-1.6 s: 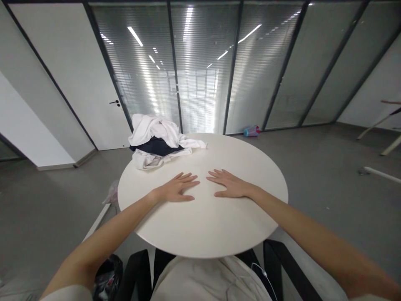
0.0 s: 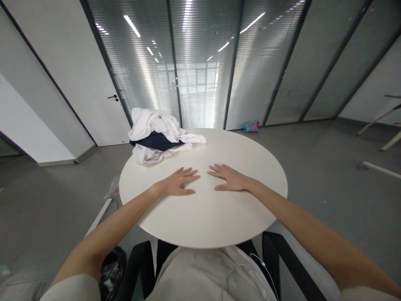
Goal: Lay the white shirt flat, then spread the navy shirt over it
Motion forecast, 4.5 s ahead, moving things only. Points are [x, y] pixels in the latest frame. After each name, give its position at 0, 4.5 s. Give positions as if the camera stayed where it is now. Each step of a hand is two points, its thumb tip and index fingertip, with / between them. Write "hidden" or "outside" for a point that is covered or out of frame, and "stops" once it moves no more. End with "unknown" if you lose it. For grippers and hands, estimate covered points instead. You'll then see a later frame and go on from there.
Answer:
white shirt: [158, 125] [212, 160]
left hand: [193, 194]/[201, 177] [141, 144]/[135, 142]
right hand: [215, 190]/[207, 173] [270, 151]/[276, 157]

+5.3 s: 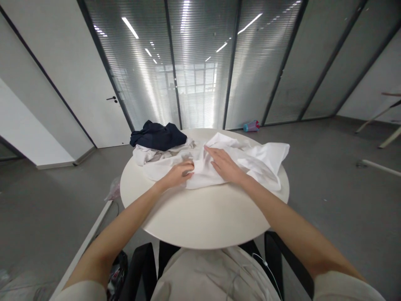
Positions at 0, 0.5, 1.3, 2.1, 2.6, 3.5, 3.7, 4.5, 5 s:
white shirt: [216, 165] [214, 167] [214, 171] [214, 183] [213, 183] [213, 178] stops
left hand: [194, 173]/[194, 176] [194, 162]/[198, 169] [189, 175]/[191, 173] [182, 152]/[194, 160] [173, 146]/[181, 144] [180, 163]/[176, 165] [178, 162]/[176, 163] [170, 146]/[185, 152] [180, 158]/[182, 151]
right hand: [213, 163]/[203, 149] [213, 159]/[210, 161] [234, 153]/[229, 138] [199, 180]/[191, 180] [197, 184]/[192, 162] [222, 154]/[222, 151] [221, 155]/[221, 152] [217, 153]/[219, 153] [216, 154]/[219, 153]

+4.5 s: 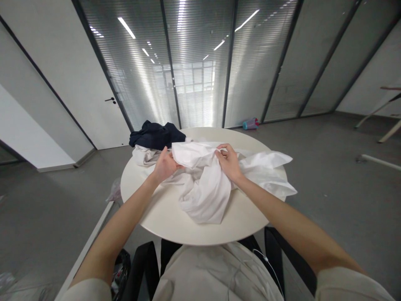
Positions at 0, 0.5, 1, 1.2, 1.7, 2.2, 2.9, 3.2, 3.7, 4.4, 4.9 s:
left hand: [168, 145]/[183, 150] [179, 156]/[181, 150] [179, 159]/[171, 162] [179, 159]/[170, 163] [180, 160]/[171, 163] [177, 152]/[177, 151] [190, 169]/[191, 157] [195, 168]/[193, 167] [186, 158]/[180, 153] [191, 160]/[186, 162] [191, 161]/[191, 162]
right hand: [215, 151]/[218, 151] [215, 152]/[217, 151] [202, 171]/[199, 151] [210, 168]/[201, 162] [212, 167]/[203, 165] [210, 164]/[210, 168] [209, 164]/[209, 149] [201, 172]/[196, 160] [194, 160]/[193, 166] [198, 162]/[191, 160] [199, 160]/[190, 159]

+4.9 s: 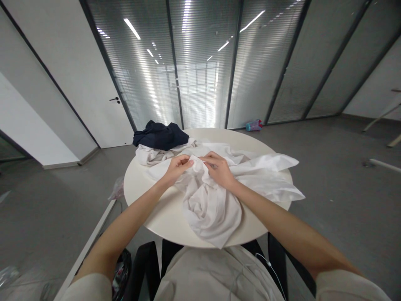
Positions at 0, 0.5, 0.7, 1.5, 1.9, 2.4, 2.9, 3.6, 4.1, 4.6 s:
left hand: [195, 162]/[194, 163] [196, 164]/[197, 166] [198, 165]/[196, 167] [198, 169]/[197, 170] [198, 169]/[197, 169] [196, 170]/[195, 172] [197, 169]/[197, 168] [194, 169]/[198, 171] [199, 175]/[201, 176] [193, 165]/[193, 160]
right hand: [203, 161]/[194, 160] [201, 162]/[194, 163] [200, 164]/[196, 164] [198, 172]/[199, 173] [199, 168]/[197, 168] [199, 167]/[199, 169] [200, 166]/[199, 168] [197, 165]/[198, 168] [205, 158]/[207, 162] unknown

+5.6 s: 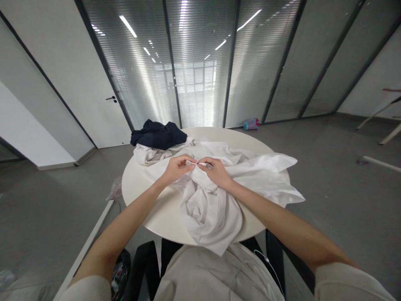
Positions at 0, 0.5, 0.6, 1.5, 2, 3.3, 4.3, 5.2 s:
white shirt: [212, 187] [212, 187] [212, 187] [212, 187] [212, 188] [212, 188] [212, 188] [207, 178]
right hand: [197, 165]/[196, 167] [197, 165]/[196, 166] [198, 165]/[196, 164] [196, 167]/[195, 167] [197, 166]/[195, 166] [198, 165]/[198, 166] [197, 166]/[197, 168] [243, 168]/[237, 162]

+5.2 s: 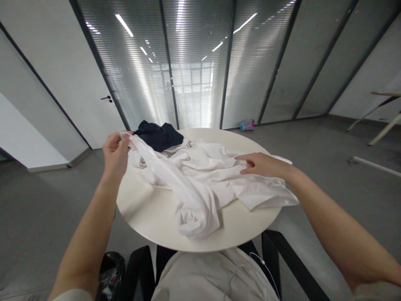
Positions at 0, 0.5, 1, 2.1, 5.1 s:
white shirt: [203, 180] [202, 177] [212, 176] [203, 176] [204, 174]
right hand: [239, 171]/[234, 164] [254, 178]/[244, 165] [292, 209]/[285, 200] [223, 141]/[228, 148] [208, 136]/[210, 137]

